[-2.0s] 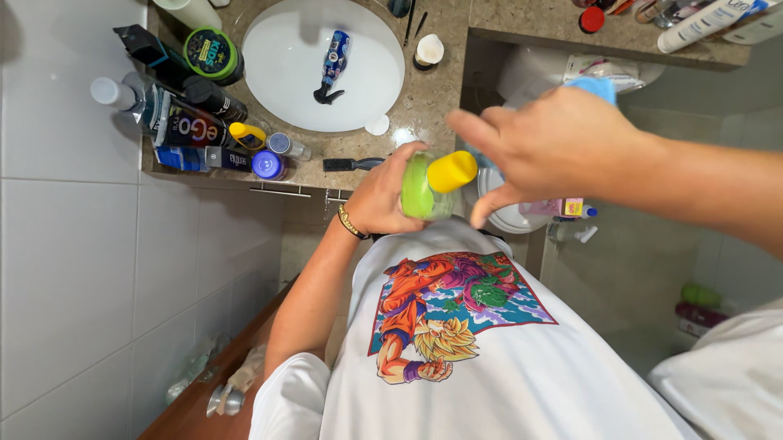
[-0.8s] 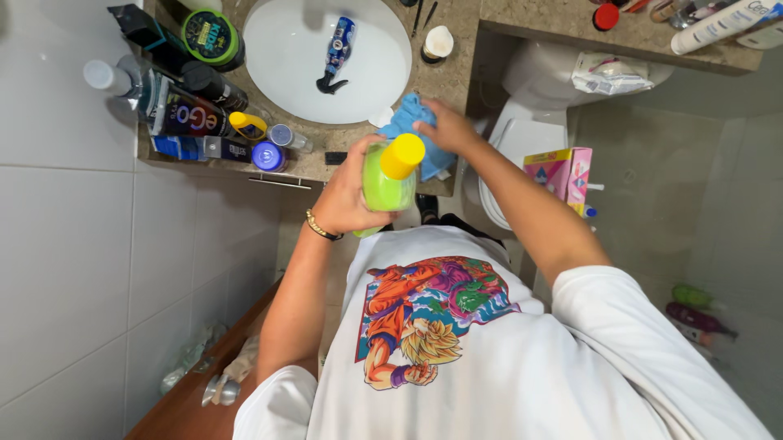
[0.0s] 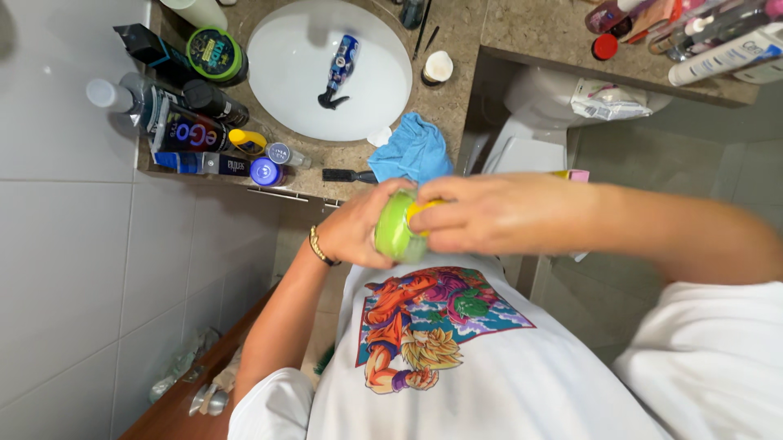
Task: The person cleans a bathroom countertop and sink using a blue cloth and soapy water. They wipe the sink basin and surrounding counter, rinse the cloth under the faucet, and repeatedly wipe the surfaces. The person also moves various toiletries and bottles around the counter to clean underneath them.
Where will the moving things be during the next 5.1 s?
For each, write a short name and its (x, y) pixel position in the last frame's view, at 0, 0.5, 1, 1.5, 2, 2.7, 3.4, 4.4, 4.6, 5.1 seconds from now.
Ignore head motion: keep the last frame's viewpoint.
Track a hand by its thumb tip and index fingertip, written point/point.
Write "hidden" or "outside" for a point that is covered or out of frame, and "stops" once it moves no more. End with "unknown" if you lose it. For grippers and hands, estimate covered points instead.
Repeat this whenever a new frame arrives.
clear bottle of green dish soap: (398, 227) (398, 219) (379, 206) (374, 194) (386, 184) (449, 202) (363, 115) (378, 131) (462, 115) (400, 144)
yellow bottle cap: (422, 213) (406, 203) (439, 101) (441, 91) stops
blue cloth: (412, 150) (412, 150) (412, 150) (424, 137) (523, 130) outside (543, 138) (539, 128) (562, 97) (525, 88)
left hand: (394, 260)/(411, 184) (397, 254)/(404, 175) (384, 240)/(374, 161) (382, 230)/(364, 151) (396, 220)/(379, 140) (492, 190)/(491, 101) (450, 158)/(477, 81) (465, 163)/(472, 86) (469, 143)/(455, 67) (425, 169)/(365, 109)
right hand: (466, 246)/(430, 238) (449, 242)/(434, 213) (436, 112)/(436, 92) (443, 132)/(443, 129) (520, 113)/(513, 117) (514, 144)/(548, 81) (527, 103)/(498, 101) (543, 92)/(514, 92) (559, 47)/(523, 61) (592, 52)/(551, 37)

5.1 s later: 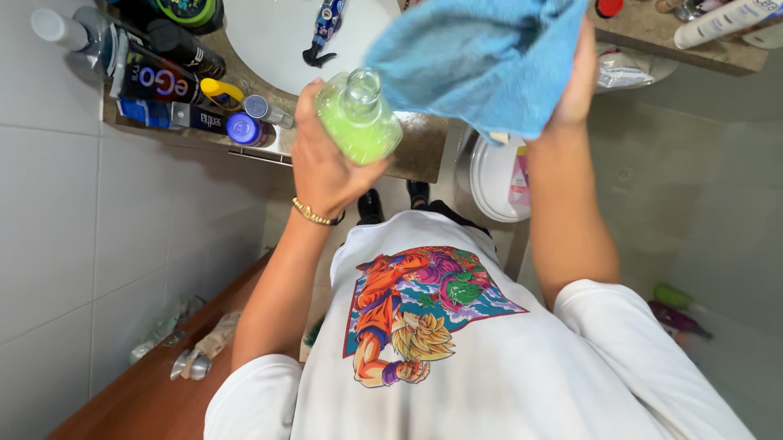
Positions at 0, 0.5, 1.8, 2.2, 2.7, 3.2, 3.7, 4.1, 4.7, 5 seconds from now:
clear bottle of green dish soap: (357, 121) (325, 163) (410, 151) (491, 198) (612, 208) (660, 174) (618, 157) (607, 157) (631, 154) (593, 151)
yellow bottle cap: (408, 64) (408, 64) (411, 162) (534, 224) (706, 252) (715, 193) (642, 162) (630, 159) (656, 159) (615, 152)
blue cloth: (483, 61) (393, 133) (392, 115) stops
left hand: (387, 149)/(315, 82) (350, 175)/(276, 115) (387, 192)/(385, 108) (475, 236)/(517, 162) (618, 244)/(681, 188) (651, 196)/(662, 144) (629, 164)/(631, 132) (602, 170)/(597, 156) (585, 173)/(582, 162) (447, 173)/(444, 160)
right hand: (572, 20)/(529, 2) (391, 116)/(398, 99) (425, 190)/(430, 135) (524, 243)/(550, 202) (671, 246)/(719, 243) (702, 186)/(726, 190) (639, 162)/(656, 159) (630, 157)/(647, 155) (650, 162)/(679, 156) (661, 188)/(663, 189)

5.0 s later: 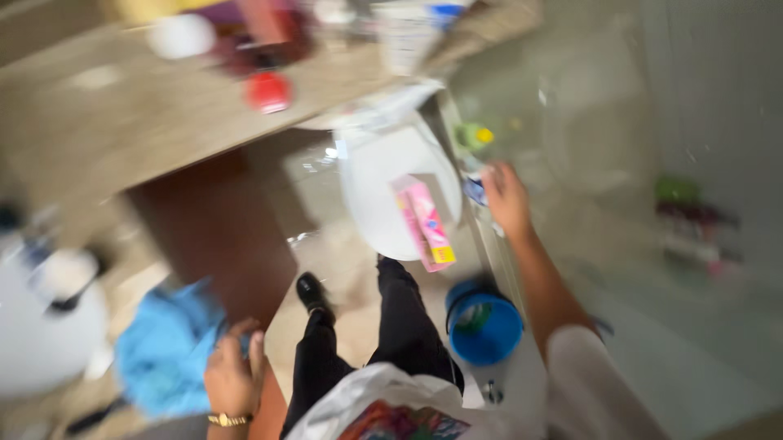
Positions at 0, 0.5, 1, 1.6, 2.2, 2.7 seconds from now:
blue cloth: (169, 348) (155, 322) (187, 244) (176, 61) (136, 113) (178, 200)
small dark jar with white top: (71, 271) (71, 271) (71, 271) (71, 271) (133, 177) (90, 201)
left hand: (259, 332)/(249, 320) (154, 330)/(117, 327) (231, 275)/(215, 248) (159, 243)/(167, 235) (154, 198)/(132, 161) (116, 208)/(77, 182)
right hand: (483, 175)/(490, 169) (226, 332)/(231, 326) (287, 214)/(256, 207) (123, 59)/(142, 19) (150, 149)/(134, 106) (197, 237)/(194, 199)

